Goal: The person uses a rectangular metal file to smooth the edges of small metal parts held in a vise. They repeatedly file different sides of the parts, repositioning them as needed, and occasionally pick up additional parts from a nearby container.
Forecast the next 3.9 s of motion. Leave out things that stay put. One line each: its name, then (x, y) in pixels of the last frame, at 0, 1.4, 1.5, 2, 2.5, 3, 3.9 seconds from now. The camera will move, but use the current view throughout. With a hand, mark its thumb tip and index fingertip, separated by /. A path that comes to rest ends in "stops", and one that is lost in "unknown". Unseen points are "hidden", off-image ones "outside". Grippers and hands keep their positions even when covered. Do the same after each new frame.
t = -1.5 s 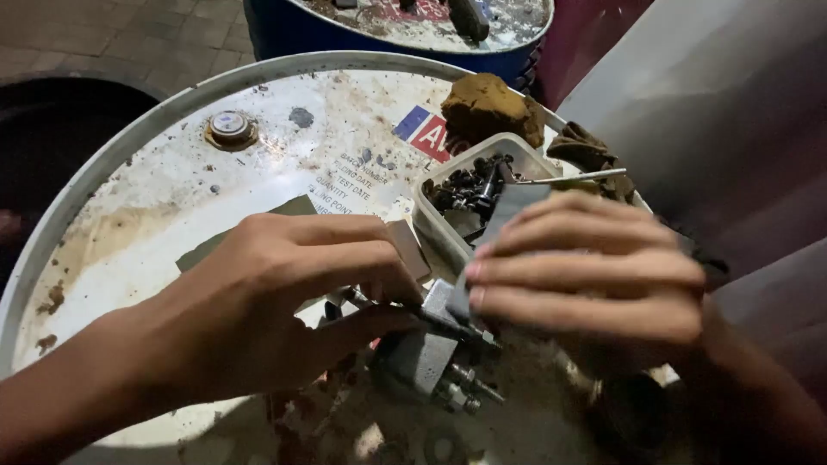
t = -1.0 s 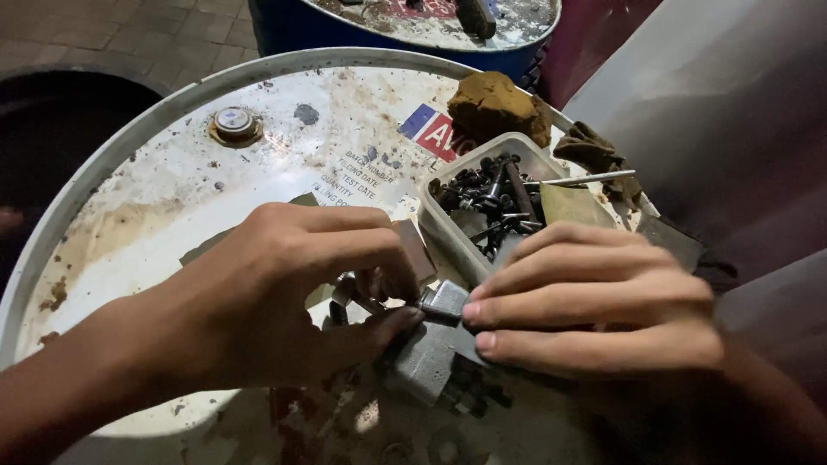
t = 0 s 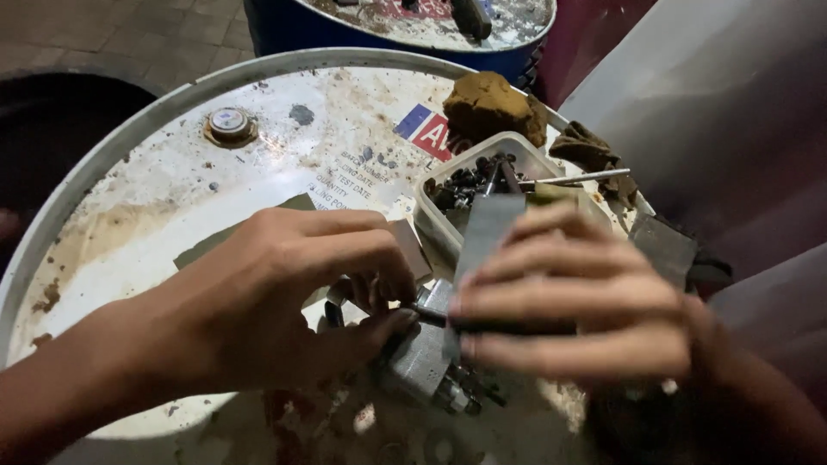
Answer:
gray rectangular filing block: (504, 279) (495, 298) (488, 306) (493, 309) (503, 291) (508, 304) (516, 292)
left hand: (400, 324)/(407, 307) (408, 312)/(407, 297) (408, 311)/(410, 292) (411, 317)/(415, 297) (404, 318)/(408, 303) (413, 318)/(403, 312) (407, 301)/(409, 316)
right hand: (470, 357)/(460, 352) (478, 395)/(452, 373) (475, 407)/(442, 387) (471, 401)/(446, 383) (478, 396)/(457, 370) (497, 406)/(460, 378) (506, 397)/(457, 370)

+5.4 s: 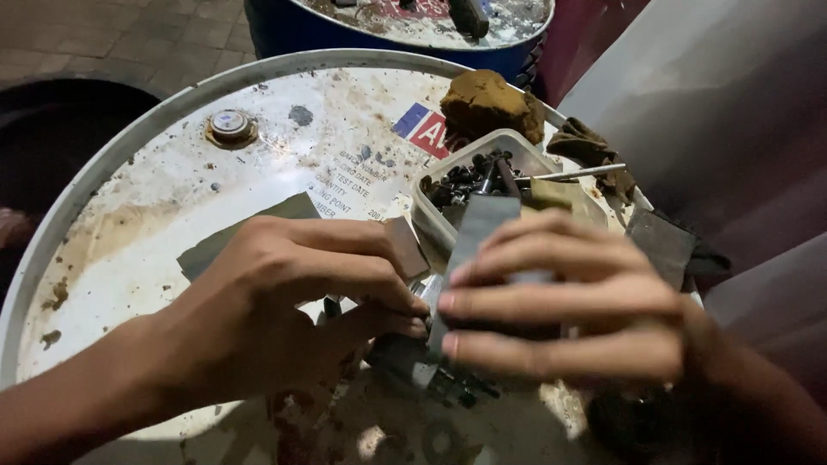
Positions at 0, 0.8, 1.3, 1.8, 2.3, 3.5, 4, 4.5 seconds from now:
gray rectangular filing block: (496, 282) (490, 311) (507, 265) (492, 279) (487, 307) (490, 328) (494, 304) (492, 304)
left hand: (417, 320)/(413, 324) (416, 316)/(402, 327) (412, 311)/(422, 308) (416, 331)/(413, 317) (415, 324)/(405, 319) (419, 330)/(409, 324) (419, 332)/(412, 315) (422, 333)/(425, 317)
right hand: (463, 361)/(439, 349) (468, 403)/(442, 390) (498, 330)/(459, 319) (479, 358)/(445, 349) (470, 400)/(435, 373) (493, 424)/(445, 407) (481, 378)/(449, 372) (478, 376)/(447, 370)

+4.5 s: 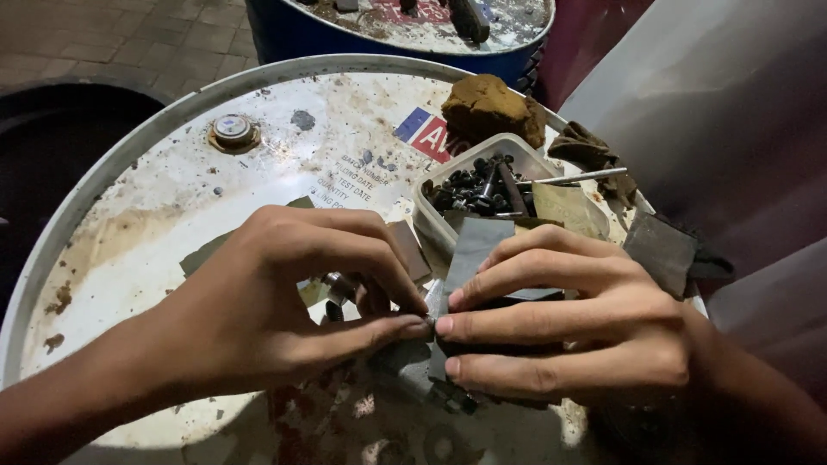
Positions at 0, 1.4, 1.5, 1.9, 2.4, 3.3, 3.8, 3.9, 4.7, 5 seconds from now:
gray rectangular filing block: (494, 307) (489, 328) (493, 315) (500, 286) (496, 294) (492, 327) (498, 317) (507, 280) (497, 325) (491, 352)
left hand: (424, 337)/(426, 321) (428, 352)/(417, 342) (426, 347)/(423, 337) (413, 317)/(416, 318) (415, 331)/(412, 321) (420, 326)/(415, 319) (422, 334)/(417, 327) (422, 335)/(421, 328) (426, 338)/(421, 335) (426, 340)/(421, 342)
right hand: (480, 380)/(449, 374) (524, 446)/(447, 411) (494, 404)/(450, 386) (486, 360)/(448, 357) (491, 380)/(447, 362) (493, 413)/(448, 399) (489, 407)/(455, 389) (465, 348)/(448, 339) (501, 423)/(450, 401) outside/(444, 437)

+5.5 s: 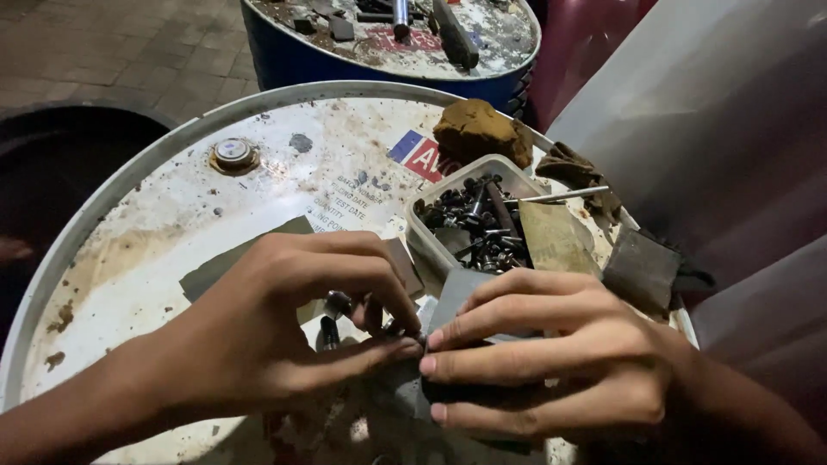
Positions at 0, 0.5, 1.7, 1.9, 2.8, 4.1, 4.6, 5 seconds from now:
gray rectangular filing block: (481, 354) (478, 357) (484, 302) (490, 283) (480, 304) (477, 326) (476, 321) (476, 314)
right hand: (462, 423)/(439, 419) (469, 425)/(435, 422) (466, 387)/(431, 371) (455, 358)/(433, 350) (463, 384)/(424, 369) (458, 402)/(436, 395) (454, 397)/(429, 391) (460, 390)/(428, 381)

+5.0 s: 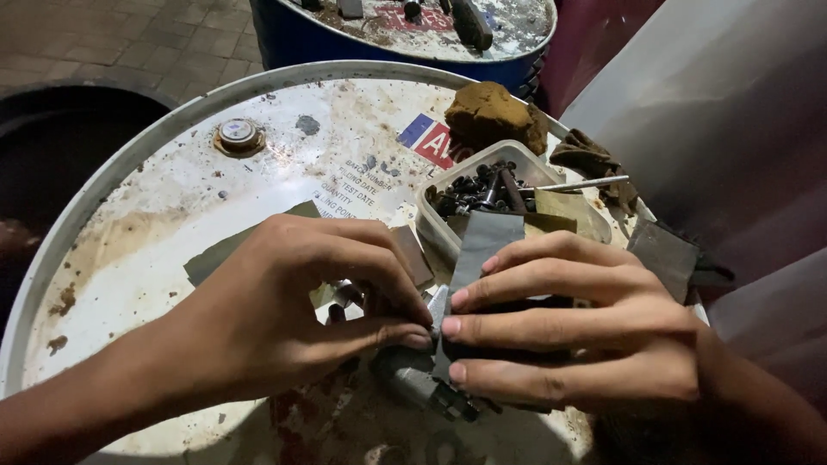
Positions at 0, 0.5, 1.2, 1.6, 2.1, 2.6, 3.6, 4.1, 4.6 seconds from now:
gray rectangular filing block: (498, 307) (497, 312) (503, 294) (501, 294) (499, 305) (499, 321) (527, 273) (519, 292) (515, 299)
small metal rod: (433, 336) (434, 337) (436, 335) (436, 339) (435, 345) (438, 354) (449, 349) (434, 353) (436, 327)
left hand: (426, 347)/(429, 331) (427, 345)/(423, 333) (430, 342)/(430, 334) (428, 351)/(434, 332) (430, 359)/(431, 339) (430, 367)/(439, 348) (433, 369)/(437, 355) (436, 362)/(407, 353) (433, 368)/(446, 305)
right hand: (480, 388)/(445, 376) (458, 408)/(435, 384) (475, 388)/(440, 373) (483, 385)/(444, 365) (475, 386)/(445, 379) (498, 413)/(450, 399) (530, 332)/(480, 315) (495, 357)/(444, 337) (490, 371)/(445, 350)

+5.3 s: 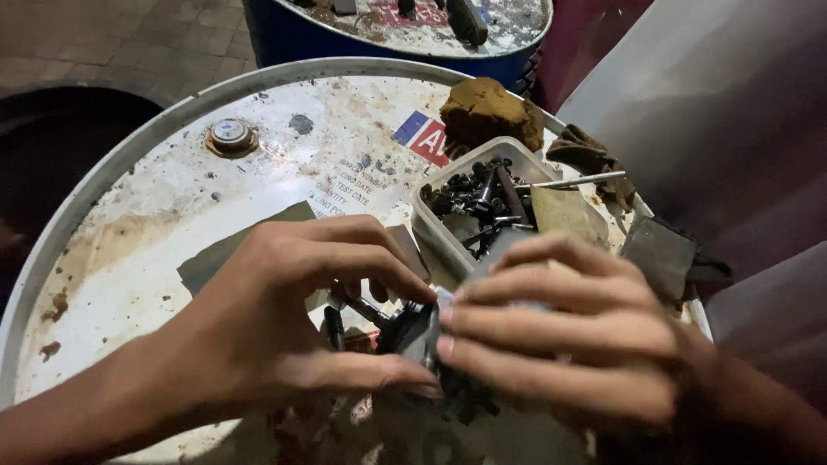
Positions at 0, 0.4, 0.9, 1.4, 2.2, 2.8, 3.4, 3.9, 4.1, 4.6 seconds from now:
gray rectangular filing block: (509, 307) (513, 281) (509, 284) (501, 295) (506, 306) (515, 268) (510, 286) (516, 287) (514, 285) (508, 282)
left hand: (425, 396)/(431, 318) (435, 394)/(431, 318) (431, 397)/(431, 322) (428, 399)/(424, 330) (423, 404)/(424, 338) (431, 394)/(423, 334) (439, 383)/(439, 313) (441, 385)/(450, 317) (432, 384)/(435, 313) (432, 388)/(442, 318)
right hand: (485, 397)/(432, 349) (493, 358)/(437, 324) (486, 384)/(428, 331) (486, 384)/(428, 349) (473, 395)/(440, 370) (462, 330)/(438, 310) (482, 371)/(437, 345) (509, 381)/(444, 351) (507, 386)/(440, 344) (482, 352)/(436, 322)

